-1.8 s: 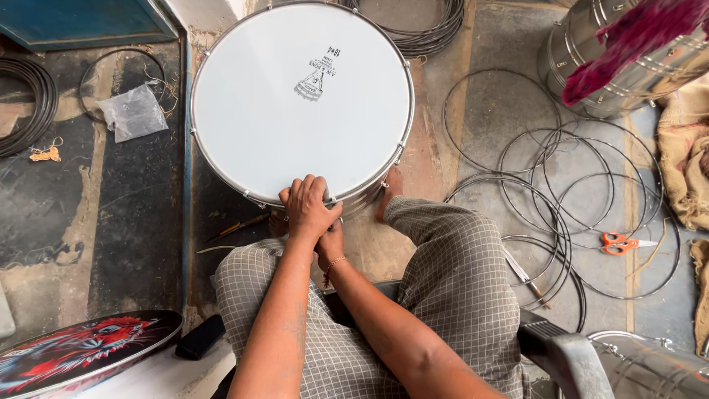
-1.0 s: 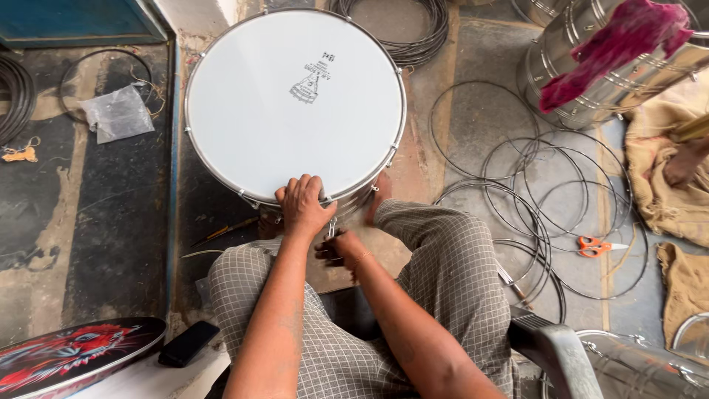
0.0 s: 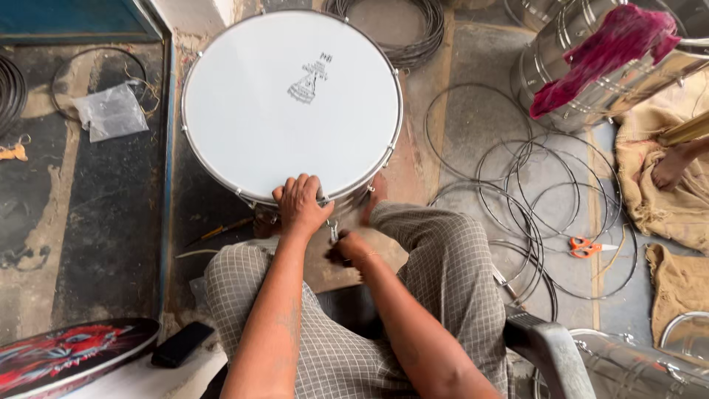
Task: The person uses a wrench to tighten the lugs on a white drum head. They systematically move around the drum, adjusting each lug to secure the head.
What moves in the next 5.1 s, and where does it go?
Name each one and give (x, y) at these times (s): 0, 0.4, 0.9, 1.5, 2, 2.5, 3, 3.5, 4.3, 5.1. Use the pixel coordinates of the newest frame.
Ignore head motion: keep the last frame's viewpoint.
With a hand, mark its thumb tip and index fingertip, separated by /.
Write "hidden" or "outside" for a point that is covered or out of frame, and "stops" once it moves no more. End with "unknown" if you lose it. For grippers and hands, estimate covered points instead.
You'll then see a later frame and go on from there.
metal wrench: (333, 236) (340, 227) (347, 217) (352, 215) (356, 213) (325, 229) (346, 216) (327, 230) (337, 232) (342, 225)
right hand: (332, 242)/(331, 242) (299, 217)/(303, 210) (347, 216)/(351, 223) (306, 218)/(305, 212) (358, 218)/(359, 219) (306, 224)/(307, 219) (348, 218)/(350, 216) (309, 228)/(307, 227) (335, 235)/(333, 238) (308, 214)/(305, 210)

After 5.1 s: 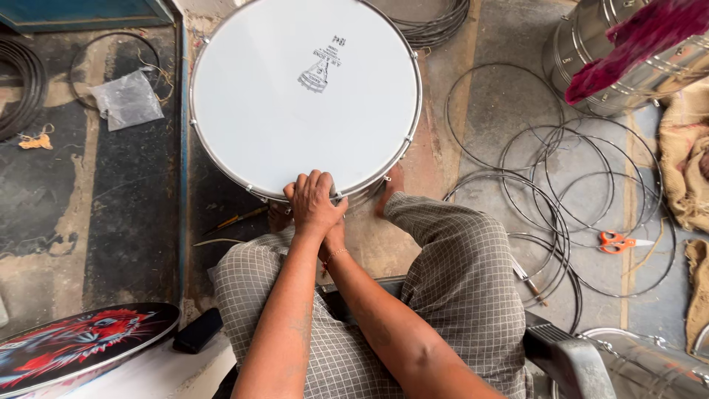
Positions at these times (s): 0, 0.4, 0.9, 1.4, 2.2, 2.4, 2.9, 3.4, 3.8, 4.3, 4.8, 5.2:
steel drum with white head: (306, 100) (304, 100) (302, 102) (310, 104) (331, 102) (330, 98) (329, 92) (328, 92) (325, 97) (327, 89) (324, 93) (310, 88)
metal wrench: (355, 220) (357, 216) (405, 180) (424, 135) (363, 227) (350, 230) (342, 217) (372, 211) (342, 218) (365, 206) (339, 217) (347, 218)
left hand: (344, 199)/(330, 187) (343, 200)/(329, 190) (337, 194)/(319, 179) (287, 189)/(274, 190) (310, 189)/(300, 178) (349, 208)/(335, 190) (351, 200)/(332, 187) (350, 199)/(331, 185) (351, 200)/(332, 185) (353, 196)/(332, 183) (352, 199)/(331, 185) (340, 201)/(316, 188)
right hand: (320, 209)/(317, 205) (352, 221)/(358, 225) (402, 185)/(406, 186) (407, 136)/(411, 140) (361, 233)/(360, 231) (345, 239)/(346, 236) (326, 221)/(330, 214) (373, 216)/(371, 216) (328, 217)/(332, 210) (362, 209)/(365, 217) (320, 210)/(321, 206) (352, 215)/(355, 220)

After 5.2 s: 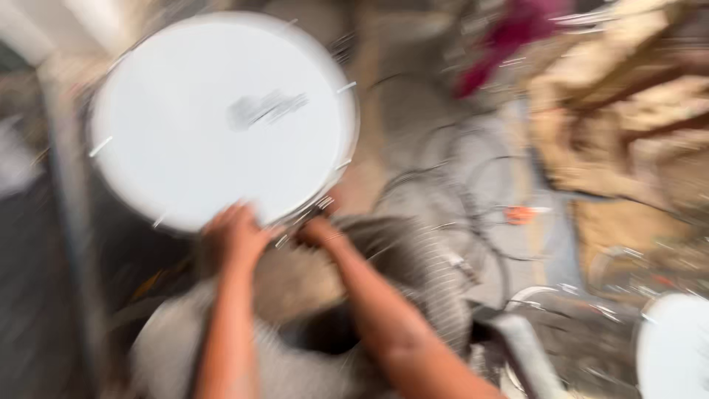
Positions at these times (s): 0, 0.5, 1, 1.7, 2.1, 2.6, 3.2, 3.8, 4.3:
steel drum with white head: (225, 122) (252, 125) (241, 121) (246, 122) (243, 124) (249, 128) (251, 135) (252, 128) (251, 124)
metal wrench: (292, 243) (302, 242) (286, 248) (313, 230) (360, 170) (379, 134) (345, 221) (304, 246) (309, 238)
left hand: (279, 230)/(252, 221) (296, 222)/(273, 212) (291, 226)/(266, 216) (292, 223)/(269, 213) (242, 217)/(199, 218) (247, 215)/(183, 213) (310, 230)/(282, 188) (314, 222)/(291, 216) (303, 221)/(284, 217)
right hand: (298, 239)/(302, 243) (294, 251)/(294, 257) (278, 262)/(279, 256) (304, 240)/(309, 248) (356, 177)/(366, 185) (363, 136)/(372, 142) (342, 223)/(336, 228) (290, 254)/(286, 253) (309, 240)/(312, 241)

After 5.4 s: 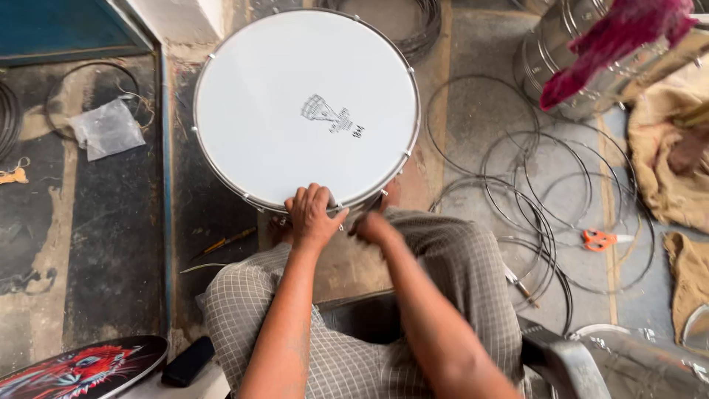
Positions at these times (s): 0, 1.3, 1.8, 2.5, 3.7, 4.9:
steel drum with white head: (307, 112) hidden (575, 133) (315, 120) hidden (315, 114)
right hand: (354, 226)/(354, 227) (341, 245)/(347, 245) (466, 263)/(470, 267) (323, 239)/(324, 226) (352, 252)/(353, 253) (347, 235)/(346, 240)

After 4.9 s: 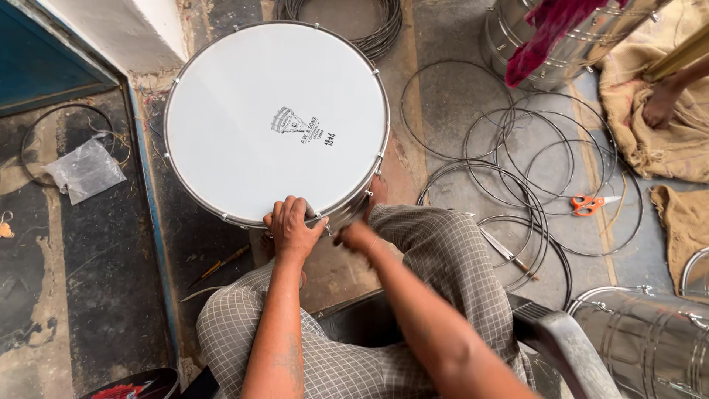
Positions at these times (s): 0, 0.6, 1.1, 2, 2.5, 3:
metal wrench: (339, 236) (332, 242) (324, 238) (364, 207) (407, 135) (391, 136)
left hand: (326, 219)/(309, 215) (328, 217)/(308, 212) (328, 216)/(309, 212) (328, 213)/(309, 204) (349, 218)/(320, 173) (353, 205)/(337, 172)
right hand: (333, 236)/(333, 242) (327, 253)/(328, 249) (309, 242)/(310, 239) (364, 220)/(368, 211) (402, 141)/(400, 142) (381, 127)/(388, 129)

